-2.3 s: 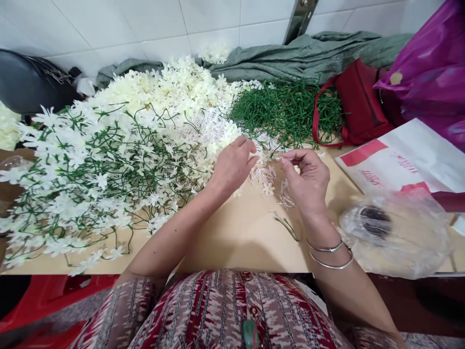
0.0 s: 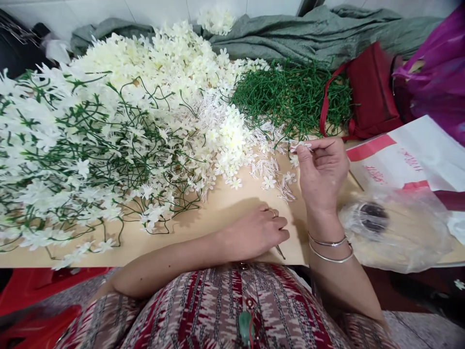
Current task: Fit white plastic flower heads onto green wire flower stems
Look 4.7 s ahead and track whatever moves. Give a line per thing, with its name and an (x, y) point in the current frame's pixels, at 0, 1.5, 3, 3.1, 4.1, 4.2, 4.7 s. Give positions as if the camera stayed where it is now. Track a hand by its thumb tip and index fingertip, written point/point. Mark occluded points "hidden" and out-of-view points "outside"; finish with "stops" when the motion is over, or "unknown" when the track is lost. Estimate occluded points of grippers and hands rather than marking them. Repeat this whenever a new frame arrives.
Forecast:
forked green wire stem: (280, 251) (229, 188) (235, 205) (235, 205) (239, 199) stops
white plastic flower head: (304, 147) (272, 163) (244, 191) (244, 190) (255, 187) (255, 187) (248, 191)
left hand: (277, 239)/(275, 240) (242, 193)/(240, 190) (241, 196)/(243, 197) (242, 196)/(243, 197) (243, 196)/(243, 195) (245, 196)/(243, 197) (246, 199)/(244, 199)
right hand: (298, 146)/(306, 151) (267, 166)/(274, 166) (240, 193)/(248, 196) (240, 193)/(248, 194) (249, 190)/(255, 188) (249, 190)/(255, 188) (243, 194)/(250, 195)

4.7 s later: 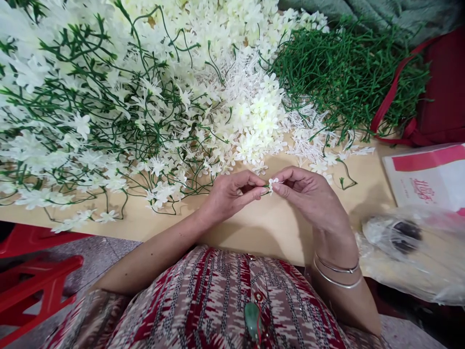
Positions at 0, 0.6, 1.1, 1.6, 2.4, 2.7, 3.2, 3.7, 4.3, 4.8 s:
forked green wire stem: (264, 191) (260, 194) (257, 187) (260, 182) (255, 181) (254, 183) (255, 184) (252, 181) (250, 182) (253, 185)
white plastic flower head: (272, 183) (266, 183) (265, 174) (267, 172) (264, 171) (264, 171) (262, 168) (257, 166) (258, 166) (261, 171)
left hand: (269, 192)/(264, 190) (261, 188)/(259, 191) (261, 181)/(262, 183) (258, 175)/(263, 177) (259, 175)/(261, 173) (260, 175)/(258, 172) (257, 174)/(256, 172) (254, 174)/(248, 168) (257, 174)/(248, 169) (257, 179)/(252, 175)
right hand: (267, 186)/(273, 188) (262, 183)/(267, 186) (265, 175)/(269, 174) (266, 174)/(269, 171) (261, 174)/(266, 170) (280, 170)/(282, 162) (337, 157)/(382, 112) unknown

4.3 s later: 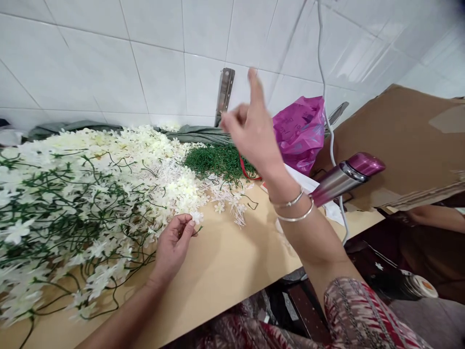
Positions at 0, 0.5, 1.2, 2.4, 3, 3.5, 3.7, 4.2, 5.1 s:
forked green wire stem: (195, 233) (193, 235) (196, 235) (193, 236) (193, 235) (195, 238) (193, 238) (194, 244) (183, 250)
white plastic flower head: (196, 218) (197, 221) (200, 224) (195, 226) (198, 225) (201, 230) (200, 229) (202, 239) (196, 238)
left hand: (196, 223)/(191, 225) (197, 226)/(195, 227) (203, 229)/(201, 227) (198, 226)/(197, 230) (198, 227)/(198, 231) (199, 243)/(204, 234) (198, 244)/(201, 229) (204, 242)/(204, 243) (194, 229)/(190, 235)
right hand: (224, 114)/(247, 62) (196, 213)/(192, 213) (198, 223)/(205, 220) (195, 222)/(201, 219) (194, 228)/(203, 226) (208, 216)/(211, 217) (207, 223)/(205, 223) (206, 221)/(204, 225) (221, 203)/(221, 203)

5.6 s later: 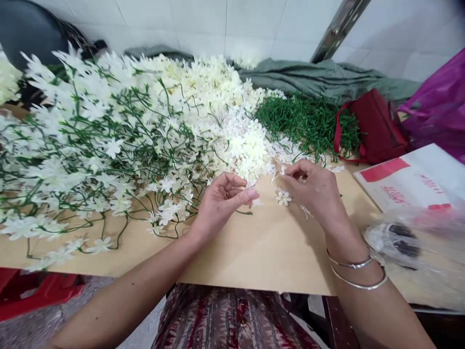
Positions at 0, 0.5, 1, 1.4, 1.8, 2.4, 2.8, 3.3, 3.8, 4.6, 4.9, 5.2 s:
forked green wire stem: (244, 212) (244, 212) (244, 212) (244, 212) (244, 212) (244, 212) (252, 211) (262, 209) (249, 209) stops
white plastic flower head: (256, 202) (256, 202) (256, 202) (256, 202) (256, 202) (256, 202) (256, 202) (277, 206) (259, 218) (257, 213) stops
white plastic flower head: (251, 186) (245, 183) (249, 180) (258, 184) (262, 181) (264, 182) (284, 169) (282, 178) (267, 195) (262, 194) stops
left hand: (260, 191)/(244, 188) (249, 181)/(242, 185) (247, 177)/(242, 180) (258, 185)/(255, 187) (263, 185)/(259, 187) (262, 191)/(260, 187) (255, 222)/(254, 217) (259, 210)/(259, 210) (257, 199)/(252, 203) stops
right hand: (283, 177)/(285, 180) (275, 175)/(271, 177) (261, 186)/(257, 185) (255, 187)/(267, 183) (261, 182)/(270, 174) (262, 182)/(265, 184) (278, 171)/(282, 173) (276, 179)/(280, 180) (264, 196)/(268, 197) (258, 197)/(265, 201) stops

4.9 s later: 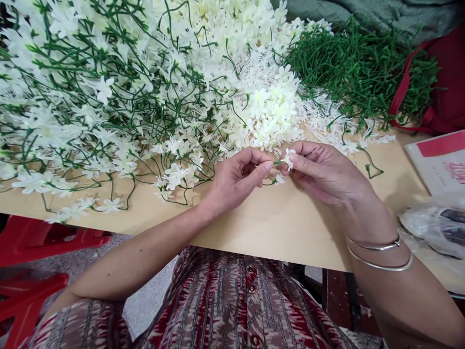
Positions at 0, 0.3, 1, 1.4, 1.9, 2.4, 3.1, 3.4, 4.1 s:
forked green wire stem: (272, 174) (270, 175) (266, 179) (267, 180) (266, 181) (269, 178) (269, 182) (266, 182) (236, 140)
white plastic flower head: (280, 179) (278, 180) (277, 179) (279, 182) (277, 186) (278, 187) (279, 184) (276, 185) (282, 135)
white plastic flower head: (288, 159) (284, 162) (273, 164) (277, 162) (278, 164) (278, 169) (276, 165) (275, 165) (247, 111)
left hand: (280, 166)/(270, 172) (282, 166)/(271, 174) (274, 165)/(263, 172) (272, 166)/(265, 172) (274, 167)/(268, 174) (273, 169)/(270, 178) (273, 169)/(269, 175) (271, 170)/(269, 177) (243, 118)/(252, 130)
right hand: (285, 160)/(288, 166) (280, 162)/(287, 169) (264, 168)/(279, 167) (278, 167)/(282, 161) (273, 167)/(278, 168) (271, 172)/(279, 172) (278, 164)/(277, 162) (272, 167)/(280, 168) (294, 148)/(289, 150)

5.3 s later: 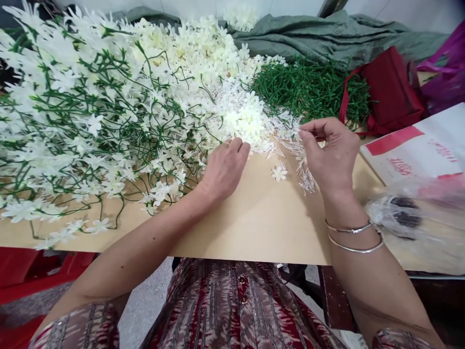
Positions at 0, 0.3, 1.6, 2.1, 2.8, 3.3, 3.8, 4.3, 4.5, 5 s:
white plastic flower head: hidden (264, 145) (254, 151) (257, 153) (261, 154) (262, 151) (248, 147) (246, 146) (246, 147) (253, 150)
left hand: (241, 156)/(247, 160) (259, 148)/(255, 153) (253, 148)/(248, 157) (255, 154)/(256, 156) (258, 153)/(256, 158) (260, 155)/(259, 152) (250, 146)/(247, 143) (246, 145)/(243, 145) (246, 146)/(243, 145) (256, 147)/(244, 150)
right hand: (301, 131)/(300, 135) (289, 136)/(292, 139) (268, 156)/(257, 154) (257, 160)/(259, 159) (261, 158)/(264, 160) (262, 157)/(265, 158) (271, 152)/(270, 152) (268, 151)/(269, 146) (263, 155)/(267, 158) (267, 152)/(269, 150)

